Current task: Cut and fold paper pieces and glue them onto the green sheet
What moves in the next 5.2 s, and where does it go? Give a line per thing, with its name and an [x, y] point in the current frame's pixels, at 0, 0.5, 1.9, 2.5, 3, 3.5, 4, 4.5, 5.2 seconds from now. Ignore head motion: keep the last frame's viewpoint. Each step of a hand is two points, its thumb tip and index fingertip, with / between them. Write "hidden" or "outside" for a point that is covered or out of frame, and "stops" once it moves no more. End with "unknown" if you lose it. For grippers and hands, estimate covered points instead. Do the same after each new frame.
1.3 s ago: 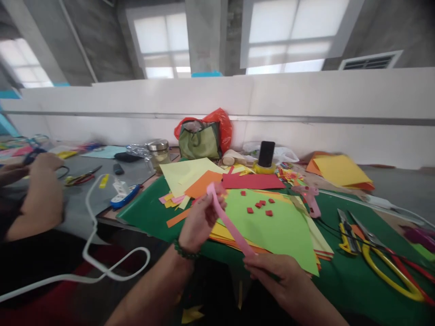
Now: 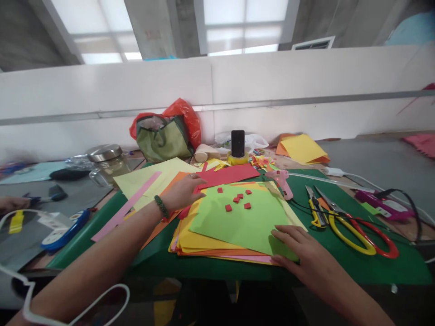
light green paper sheet: [242, 217] [242, 217] [242, 217] [242, 217] [240, 214] [238, 211] [238, 208] [237, 211] [237, 211]
left hand: [204, 192]/[207, 184] [188, 175]/[193, 173] [198, 184]/[202, 179] [194, 185]/[198, 184] [220, 250]/[219, 235] [222, 249]/[221, 240] [227, 247]/[220, 239] [221, 215]/[220, 215] [220, 216]/[220, 209]
right hand: [273, 251]/[269, 235] [266, 224]/[261, 217] [240, 176]/[242, 173] [238, 218]/[240, 203] [265, 258]/[261, 246] [263, 252]/[261, 246] [261, 240]/[265, 246] [247, 201]/[250, 204] [251, 207]/[251, 201]

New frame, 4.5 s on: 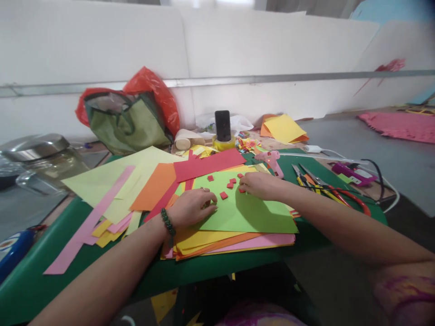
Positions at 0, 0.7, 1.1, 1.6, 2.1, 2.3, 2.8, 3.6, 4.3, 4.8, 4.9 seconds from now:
pink paper sheet: [248, 243] [248, 243] [248, 243] [248, 243] [248, 243] [248, 243] [236, 242] [233, 245] [247, 241] [263, 237] [267, 236]
light green paper sheet: [238, 202] [238, 202] [238, 202] [238, 202] [237, 195] [238, 195] [236, 195] [235, 195] [235, 177] stops
small folded red paper square: [242, 189] [244, 191] [239, 186] [236, 180] stops
left hand: [216, 206]/[215, 206] [215, 208]/[214, 200] [219, 206]/[217, 208] [232, 244]/[230, 219] [227, 240]/[233, 230] [228, 237]/[235, 228] [227, 237]/[235, 229] [226, 232]/[226, 238] [216, 209]/[222, 207] unknown
right hand: [241, 187]/[244, 190] [246, 193]/[244, 186] [243, 184]/[242, 181] [267, 234]/[255, 222] [260, 240]/[265, 245] [254, 244]/[259, 247] [254, 242]/[252, 245] [273, 239]/[268, 246] unknown

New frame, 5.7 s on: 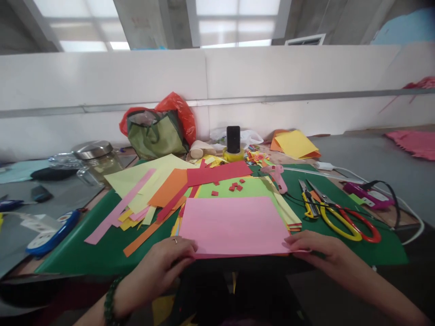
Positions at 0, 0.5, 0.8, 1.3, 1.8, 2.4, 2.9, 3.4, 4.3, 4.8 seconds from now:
pink paper sheet: [235, 226] [234, 214] [232, 210] [230, 214] [227, 202] [232, 201] [231, 200] [229, 202] [232, 202] [234, 202]
left hand: [190, 254]/[195, 261] [200, 208]/[194, 212] [199, 206]/[192, 209] [196, 202]/[198, 186] [195, 194]/[190, 197] [197, 197]/[189, 199] stops
right hand: [295, 246]/[289, 250] [272, 206]/[279, 215] [266, 204]/[269, 206] [261, 206]/[255, 186] [263, 189]/[266, 187] [266, 187]/[272, 181] [270, 183]/[273, 182] stops

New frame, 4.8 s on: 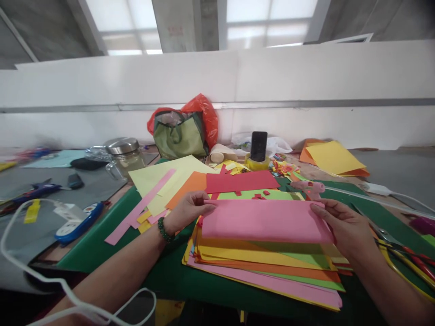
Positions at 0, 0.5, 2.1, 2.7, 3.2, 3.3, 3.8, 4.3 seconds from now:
pink paper sheet: [264, 221] [255, 217] [261, 220] [260, 219] [255, 205] [262, 195] [252, 222] [252, 220]
left hand: [218, 208]/[207, 208] [217, 203]/[208, 207] [216, 204]/[208, 205] [215, 202]/[216, 190] [203, 197]/[211, 194] [195, 201]/[207, 200] [219, 274]/[230, 248] [217, 253]/[219, 252]
right hand: [311, 205]/[314, 201] [311, 203]/[312, 199] [310, 205]/[316, 204] [310, 204]/[311, 201] [328, 205]/[324, 199] [341, 213]/[337, 206] [308, 256]/[304, 256] [307, 250]/[302, 253]

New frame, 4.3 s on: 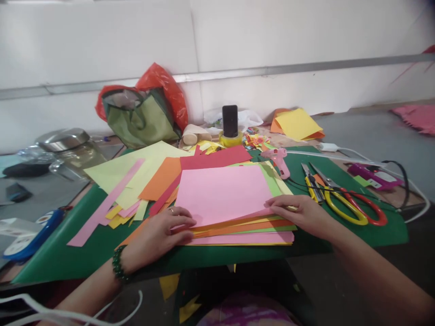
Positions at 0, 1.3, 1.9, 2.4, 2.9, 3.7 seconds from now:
left hand: [194, 230]/[197, 228] [189, 218]/[175, 226] [187, 217]/[173, 228] [184, 216]/[172, 227] [180, 218]/[172, 231] [181, 218]/[166, 231]
right hand: [269, 208]/[268, 212] [267, 212]/[275, 220] [267, 210]/[277, 220] [271, 210]/[277, 219] [276, 218]/[281, 223] [272, 209]/[280, 220]

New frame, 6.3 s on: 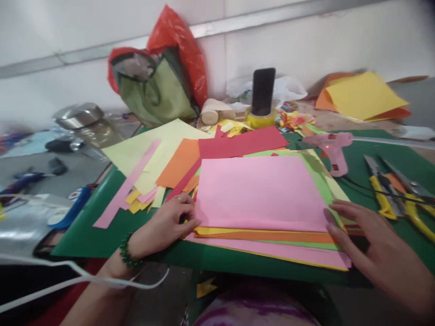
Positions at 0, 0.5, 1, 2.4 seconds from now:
left hand: [201, 216]/[188, 226] [196, 215]/[186, 228] [196, 218]/[205, 208] [282, 320]/[262, 225]
right hand: [331, 226]/[326, 209] [331, 229]/[320, 204] [334, 228]/[308, 206] [326, 242]/[295, 233]

